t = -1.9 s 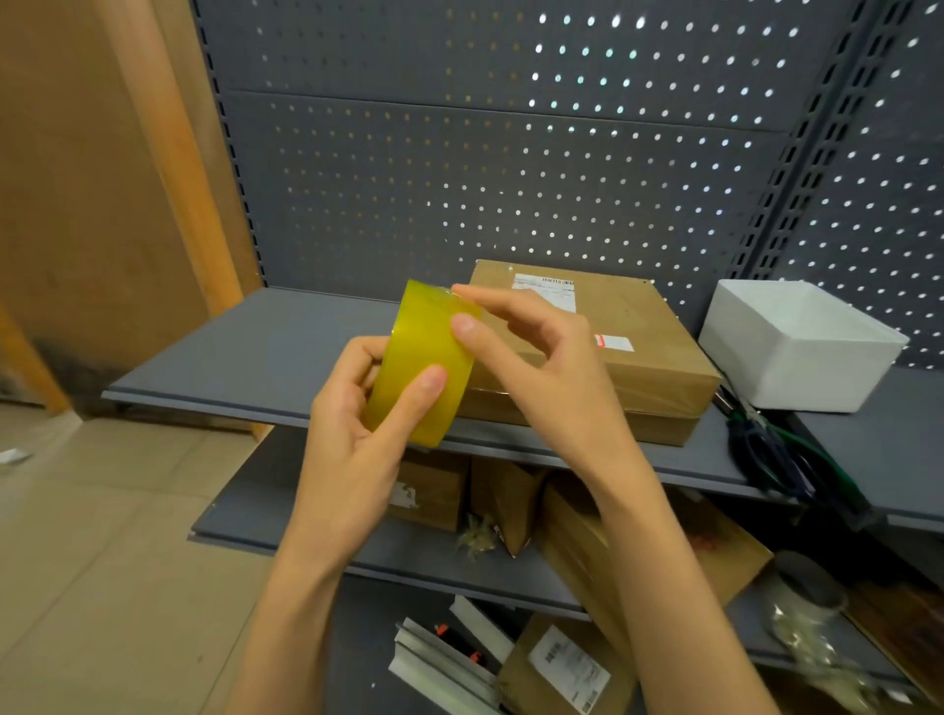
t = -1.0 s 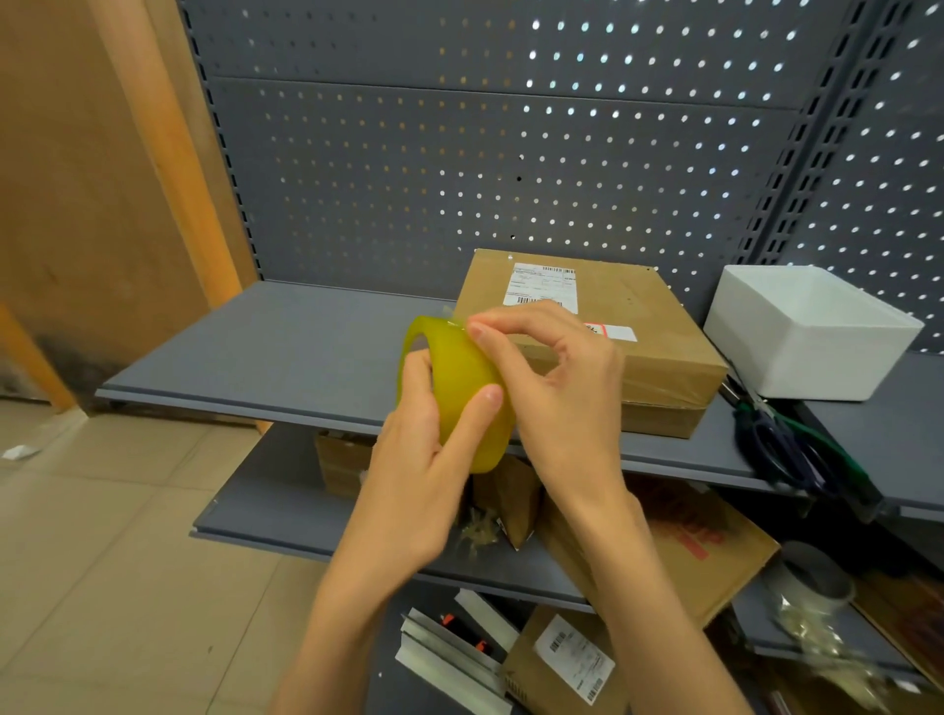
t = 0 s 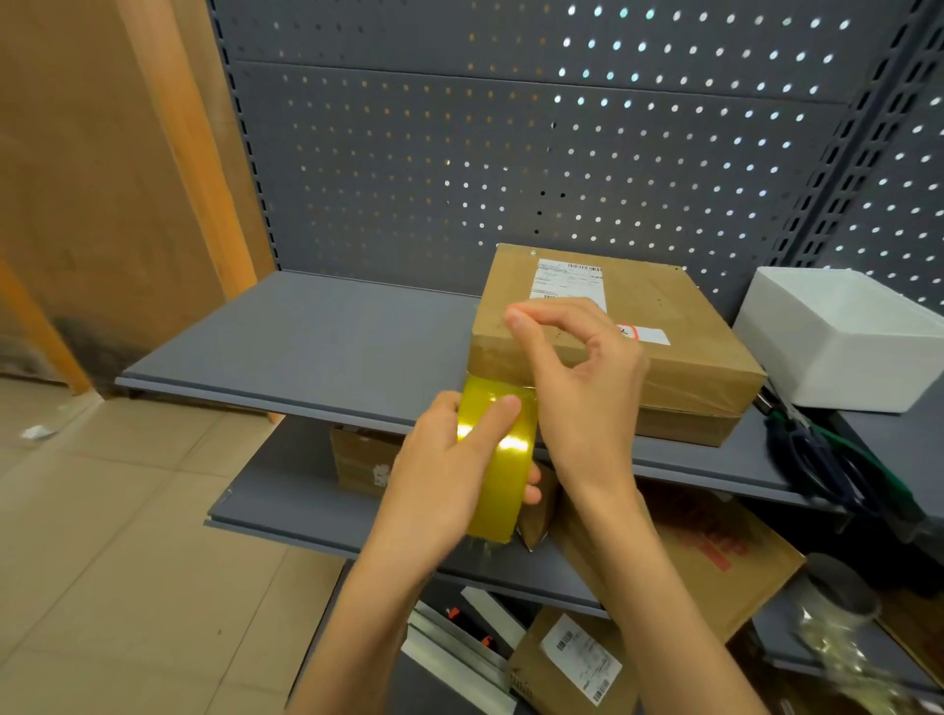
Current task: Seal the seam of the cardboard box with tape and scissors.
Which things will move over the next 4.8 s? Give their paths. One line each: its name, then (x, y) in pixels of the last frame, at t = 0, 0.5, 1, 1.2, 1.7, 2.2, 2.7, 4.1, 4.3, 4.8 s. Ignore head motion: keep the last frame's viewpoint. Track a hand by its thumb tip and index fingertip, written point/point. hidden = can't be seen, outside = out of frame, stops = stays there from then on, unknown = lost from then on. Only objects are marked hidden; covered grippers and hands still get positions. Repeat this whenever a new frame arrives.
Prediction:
yellowish packing tape roll: (494, 458) (485, 435) (478, 423) (476, 422) (468, 422) (464, 467) (464, 472) (460, 478) stops
left hand: (515, 391)/(511, 412) (497, 379)/(494, 383) (489, 364)/(493, 370) (487, 365)/(491, 370) (492, 370)/(489, 375) (498, 393)/(482, 422) (498, 398)/(465, 417) (483, 402)/(480, 373) stops
right hand: (513, 316)/(505, 318) (507, 288)/(502, 287) (498, 295)/(495, 301) (498, 299)/(509, 281) (491, 331)/(477, 318) (497, 333)/(478, 319) (488, 342)/(477, 315) (491, 335)/(479, 302) (497, 333)/(488, 295) (828, 422)/(839, 411)

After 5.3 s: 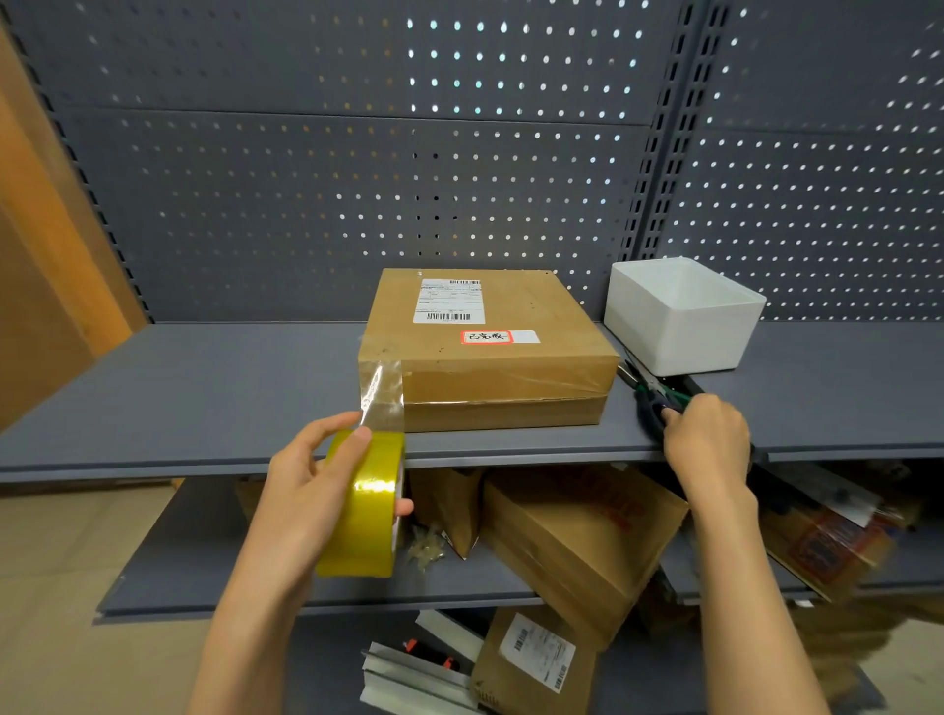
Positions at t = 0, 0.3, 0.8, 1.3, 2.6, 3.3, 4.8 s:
yellowish packing tape roll: (361, 503) (361, 503) (362, 504) (359, 505) (362, 501) (354, 501) (322, 462)
dark blue-handled scissors: (658, 398) (639, 354) (500, 416) (497, 438) (454, 434) (452, 437) (626, 404)
left hand: (371, 422)/(371, 402) (371, 421)/(371, 402) (370, 421)/(368, 401) (369, 422)/(369, 400) (370, 420)/(372, 400) (362, 423)/(368, 404) (317, 390)/(296, 368)
right hand: (669, 407)/(687, 422) (640, 357)/(651, 354) (483, 454)/(514, 411) (474, 476)/(518, 435) (429, 456)/(484, 442) (428, 467)/(477, 442) (645, 361)/(643, 356)

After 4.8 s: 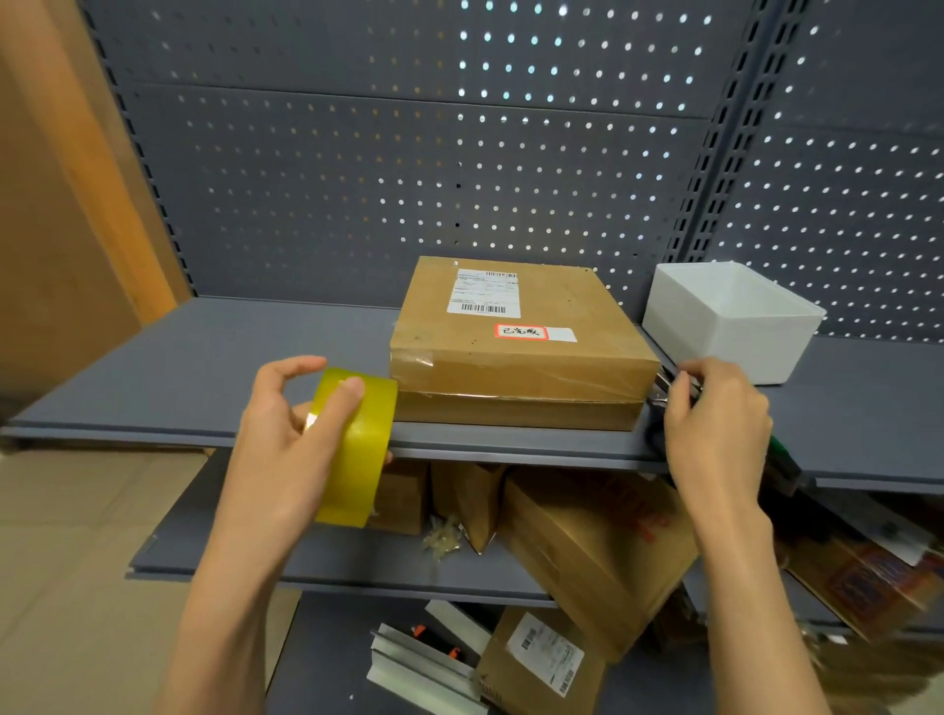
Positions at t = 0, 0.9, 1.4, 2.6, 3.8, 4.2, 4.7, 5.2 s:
yellowish packing tape roll: (350, 447) (268, 367) (271, 374) (271, 374) (272, 367) (273, 365) (293, 313) (375, 384)
dark blue-handled scissors: (664, 413) (680, 425) stops
left hand: (349, 373)/(329, 350) (311, 381)/(309, 345) (404, 341)/(412, 298) (411, 363)/(422, 318) (324, 379)/(296, 353) (310, 357)/(286, 337) (300, 269)/(311, 291) (386, 365)/(400, 352)
right hand: (688, 369)/(686, 364) (456, 332)/(444, 318) (404, 340)/(403, 309) (418, 365)/(427, 331) (462, 348)/(447, 338) (461, 361)/(447, 352) (452, 305)/(436, 296) (415, 327)/(401, 294)

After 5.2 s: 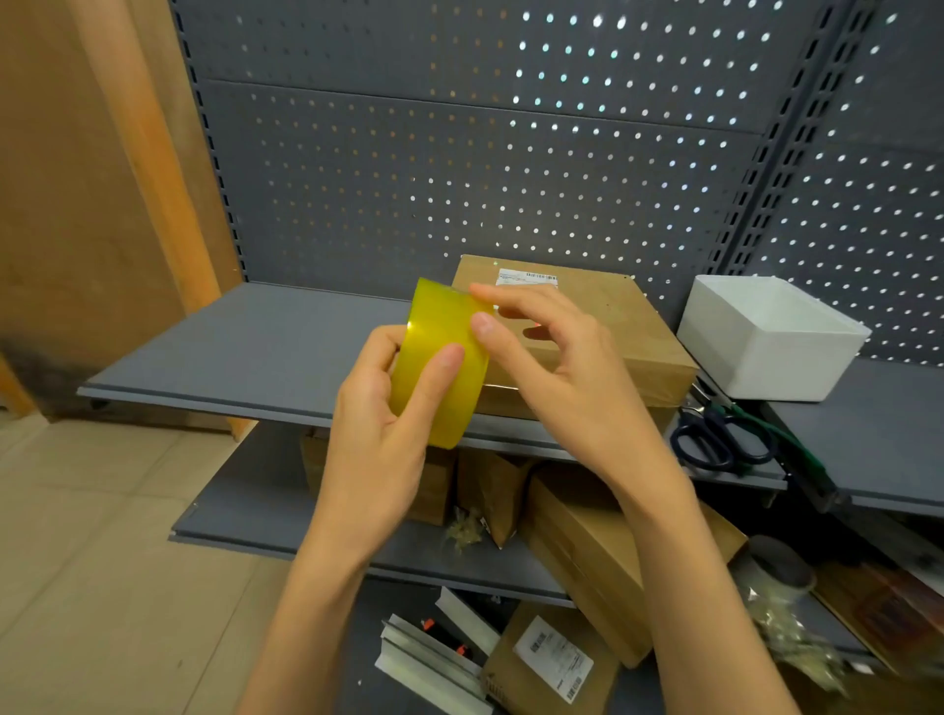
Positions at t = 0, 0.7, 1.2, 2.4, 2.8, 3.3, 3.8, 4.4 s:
yellowish packing tape roll: (441, 363) (414, 379) (408, 388) (411, 379) (416, 378) (419, 372) (425, 374) (430, 373)
left hand: (452, 346)/(461, 337) (476, 408)/(451, 386) (464, 417)/(447, 398) (467, 420)/(459, 387) (470, 414)/(455, 387) (468, 413)/(459, 383) (475, 418)/(465, 387) (482, 412)/(473, 382)
right hand: (477, 314)/(463, 284) (456, 341)/(451, 327) (462, 337)/(441, 309) (476, 324)/(449, 357) (475, 320)/(448, 323) (478, 311)/(451, 303) (475, 320)/(464, 335) (479, 325)/(460, 323)

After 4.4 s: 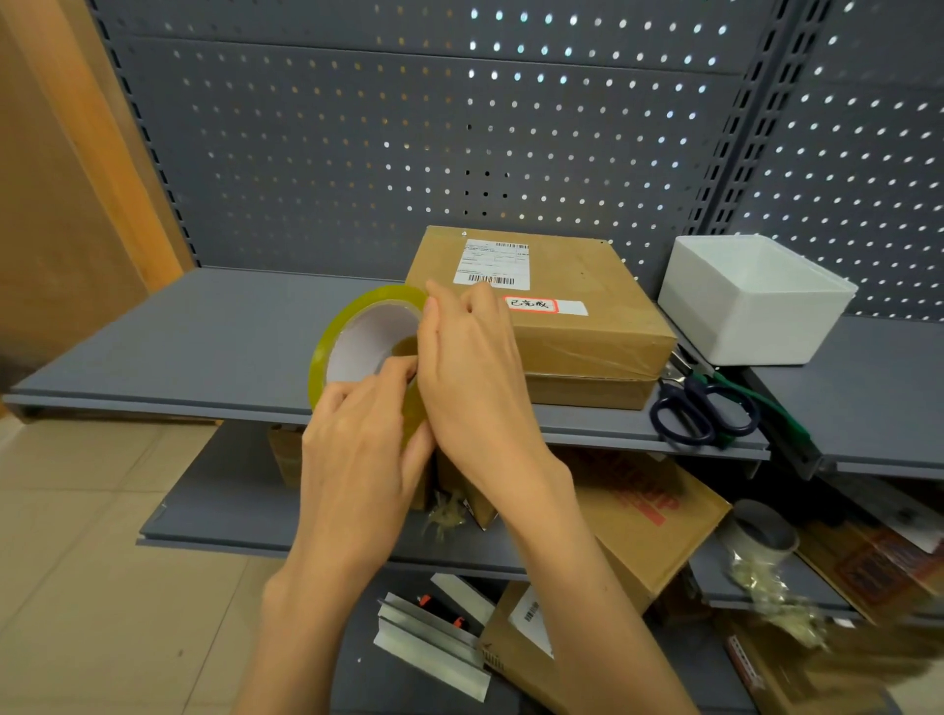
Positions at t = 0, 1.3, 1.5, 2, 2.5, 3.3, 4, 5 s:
yellowish packing tape roll: (375, 361) (370, 347) (373, 350) (372, 350) (367, 351) (381, 360) (383, 369) (408, 431)
left hand: (437, 401)/(425, 368) (433, 384)/(416, 361) (436, 382)/(411, 356) (416, 411)/(407, 375) (412, 415)/(398, 379) (411, 408)/(405, 382) (416, 396)/(405, 386) (442, 432)/(418, 403)
right hand: (431, 304)/(413, 302) (422, 285)/(407, 272) (433, 291)/(401, 285) (432, 307)/(422, 308) (435, 324)/(426, 325) (438, 330)/(443, 344) (435, 313)/(436, 318) (432, 358)/(434, 317)

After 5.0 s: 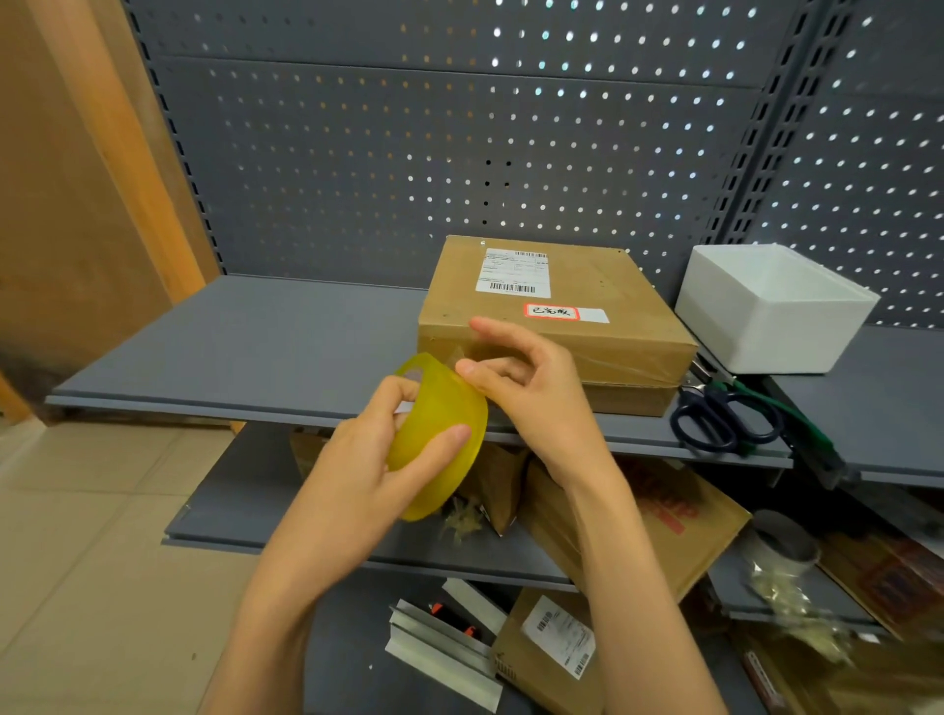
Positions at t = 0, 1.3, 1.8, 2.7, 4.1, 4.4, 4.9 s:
yellowish packing tape roll: (437, 433) (460, 457) (493, 437) (495, 439) (499, 462) (499, 475) (494, 487)
left hand: (474, 434)/(447, 406) (484, 388)/(496, 407) (510, 368)/(518, 407) (517, 373)/(526, 385) (522, 393)/(534, 411) (521, 405)/(539, 431) (515, 413)/(530, 443)
right hand: (459, 363)/(461, 323) (475, 318)/(458, 319) (493, 289)/(479, 296) (492, 281)/(483, 281) (492, 325)/(478, 291) stops

